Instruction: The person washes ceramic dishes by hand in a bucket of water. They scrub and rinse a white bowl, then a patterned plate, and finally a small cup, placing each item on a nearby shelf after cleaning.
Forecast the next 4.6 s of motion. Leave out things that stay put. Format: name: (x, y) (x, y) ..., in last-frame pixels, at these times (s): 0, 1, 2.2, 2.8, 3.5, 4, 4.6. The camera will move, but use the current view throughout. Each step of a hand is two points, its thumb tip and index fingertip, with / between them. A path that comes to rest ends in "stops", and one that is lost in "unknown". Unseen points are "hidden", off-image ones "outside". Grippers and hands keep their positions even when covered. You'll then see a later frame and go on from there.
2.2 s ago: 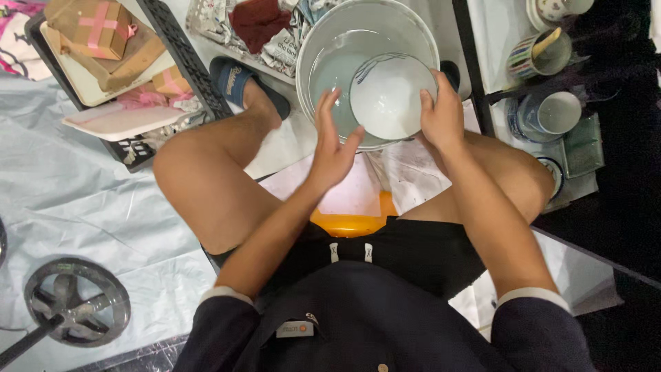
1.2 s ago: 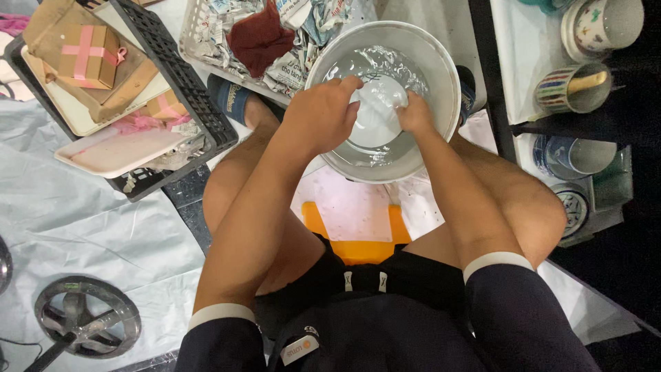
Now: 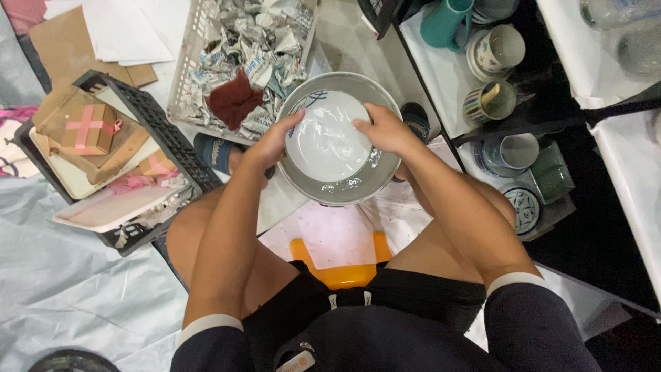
left hand: (302, 112)/(315, 122) (284, 130)/(303, 131) (293, 143)/(305, 143) (300, 145)/(309, 141) (295, 141)/(308, 141) (316, 140)/(303, 118) (308, 128)/(301, 123)
right hand: (354, 125)/(353, 114) (325, 172)/(325, 150) (309, 169)/(297, 141) (311, 169)/(301, 139) (315, 164)/(303, 145) (350, 147)/(345, 142) (351, 153)/(344, 141)

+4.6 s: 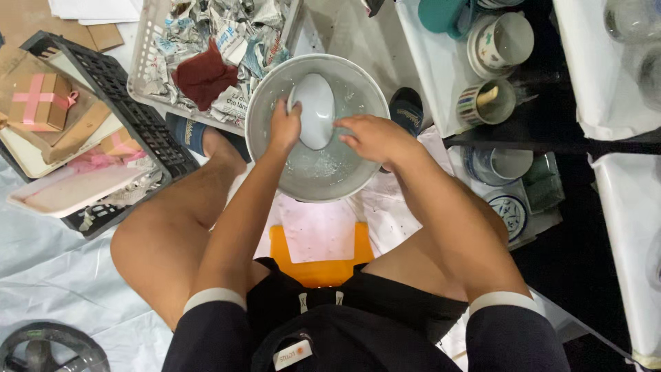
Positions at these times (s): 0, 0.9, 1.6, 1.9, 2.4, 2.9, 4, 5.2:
white ceramic bowl with blue markings: (312, 111) (331, 131) (331, 131) (320, 123) (312, 117) (317, 119) (306, 123) (334, 116)
left hand: (298, 104)/(291, 96) (308, 129)/(305, 122) (301, 133)/(303, 130) (291, 122)/(289, 113) (284, 126)/(287, 118) (284, 130)/(285, 120) (275, 127)/(270, 115) (310, 124)/(313, 113)
right hand: (342, 140)/(335, 124) (350, 134)/(345, 119) (349, 130)/(340, 118) (342, 134)/(334, 121) (318, 144)/(312, 116) (303, 164)/(294, 139) (315, 165)/(308, 148) (337, 105)/(337, 111)

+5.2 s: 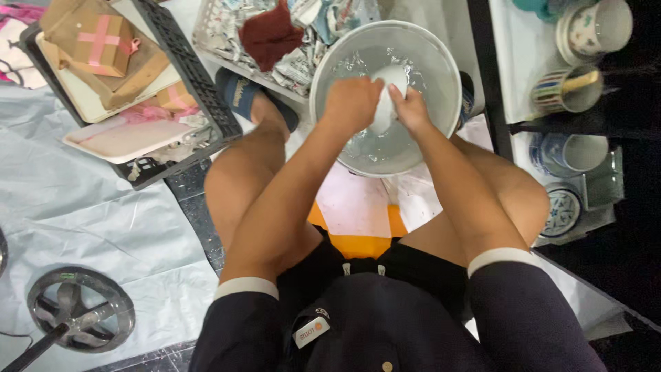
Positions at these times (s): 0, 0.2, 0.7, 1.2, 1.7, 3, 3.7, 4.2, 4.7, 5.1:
white ceramic bowl with blue markings: (384, 98) (380, 103) (378, 107) (381, 99) (373, 108) (358, 99) (358, 116) (377, 107) (376, 105) (368, 119)
left hand: (368, 102)/(374, 90) (372, 96)/(376, 83) (364, 96)/(369, 86) (363, 75)/(358, 61) (371, 72)/(373, 80) (375, 73)/(363, 77) (377, 81)/(369, 89) (368, 85)/(365, 63) (365, 102)/(364, 87) (362, 107)/(362, 90)
right hand: (390, 86)/(388, 93) (388, 92)/(390, 102) (392, 84)/(390, 87) (428, 76)/(407, 77) (410, 80)/(376, 86) (371, 105)/(322, 108) (397, 91)/(383, 89) (404, 79)/(389, 86) (387, 77)/(395, 90) (378, 97)/(380, 107)

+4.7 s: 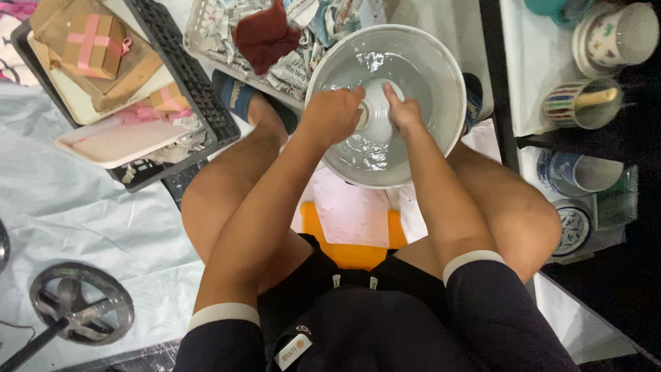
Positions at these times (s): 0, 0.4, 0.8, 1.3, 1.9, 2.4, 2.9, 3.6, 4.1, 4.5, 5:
white ceramic bowl with blue markings: (376, 111) (368, 124) (373, 108) (378, 109) (374, 109) (363, 111) (369, 116) (370, 103) (380, 112) (386, 112) (379, 107)
left hand: (361, 112)/(359, 96) (358, 117)/(358, 100) (343, 90)/(345, 88) (359, 82)/(343, 83) (365, 80)/(355, 81) (364, 81)/(349, 78) (370, 86)/(358, 82) (355, 72)/(355, 75) (369, 69)/(371, 74) (373, 90)/(366, 84) (363, 128)/(364, 120)
right hand: (386, 83)/(395, 96) (378, 102)/(381, 112) (404, 79)/(392, 93) (419, 80)/(393, 85) (424, 84)/(394, 80) (384, 116)/(394, 97) (409, 108)/(401, 91) (347, 167)/(360, 117) (432, 97)/(427, 74) (429, 80)/(406, 86) (403, 75)/(406, 93)

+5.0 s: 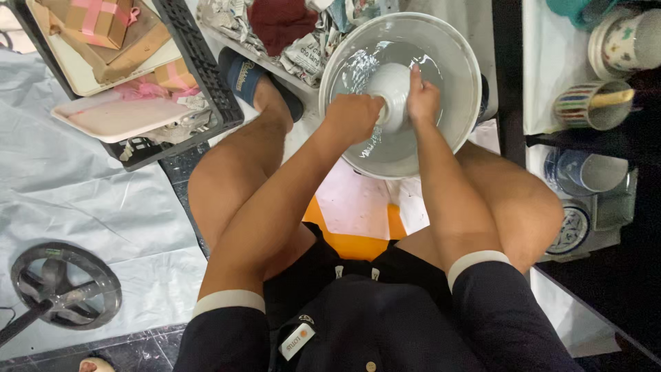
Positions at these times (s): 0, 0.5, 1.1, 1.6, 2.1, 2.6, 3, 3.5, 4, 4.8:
white ceramic bowl with blue markings: (387, 97) (383, 105) (386, 105) (376, 109) (367, 119) (390, 120) (388, 112) (395, 107) (397, 121) (401, 95)
left hand: (372, 117)/(373, 109) (360, 117)/(366, 110) (360, 77)/(355, 70) (372, 70)/(365, 89) (375, 78)/(368, 94) (391, 75)/(383, 87) (391, 76)/(380, 82) (409, 94)/(391, 100) (403, 86)/(393, 95) (374, 106)/(365, 89)
right hand: (415, 66)/(415, 85) (392, 76)/(397, 88) (421, 71)/(405, 79) (411, 82)/(390, 94) (376, 123)/(390, 92) (417, 82)/(398, 70) (431, 106)/(386, 94) (417, 128)/(387, 127) (447, 92)/(422, 98) (427, 62)/(414, 77)

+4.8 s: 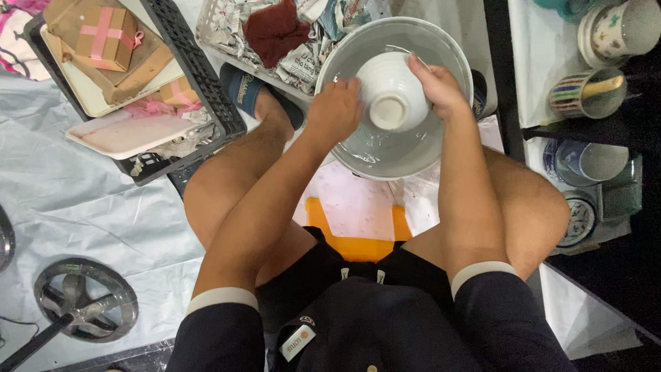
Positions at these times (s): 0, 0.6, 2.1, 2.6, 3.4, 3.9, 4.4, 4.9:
white ceramic bowl with blue markings: (393, 92) (376, 107) (381, 111) (366, 118) (387, 93) (401, 98) (383, 102) (376, 103)
left hand: (365, 103)/(356, 88) (372, 120)/(358, 109) (385, 80)/(369, 80) (391, 81)/(373, 95) (384, 57)/(375, 75) (381, 69)/(374, 70) (374, 96)/(367, 65) (366, 99)/(362, 65)
right hand: (414, 58)/(404, 74) (390, 77)/(391, 106) (421, 79)/(399, 89) (385, 89)/(392, 69) (414, 107)/(383, 102) (446, 78)/(417, 77) (403, 73)/(403, 86) (400, 91)/(402, 85)

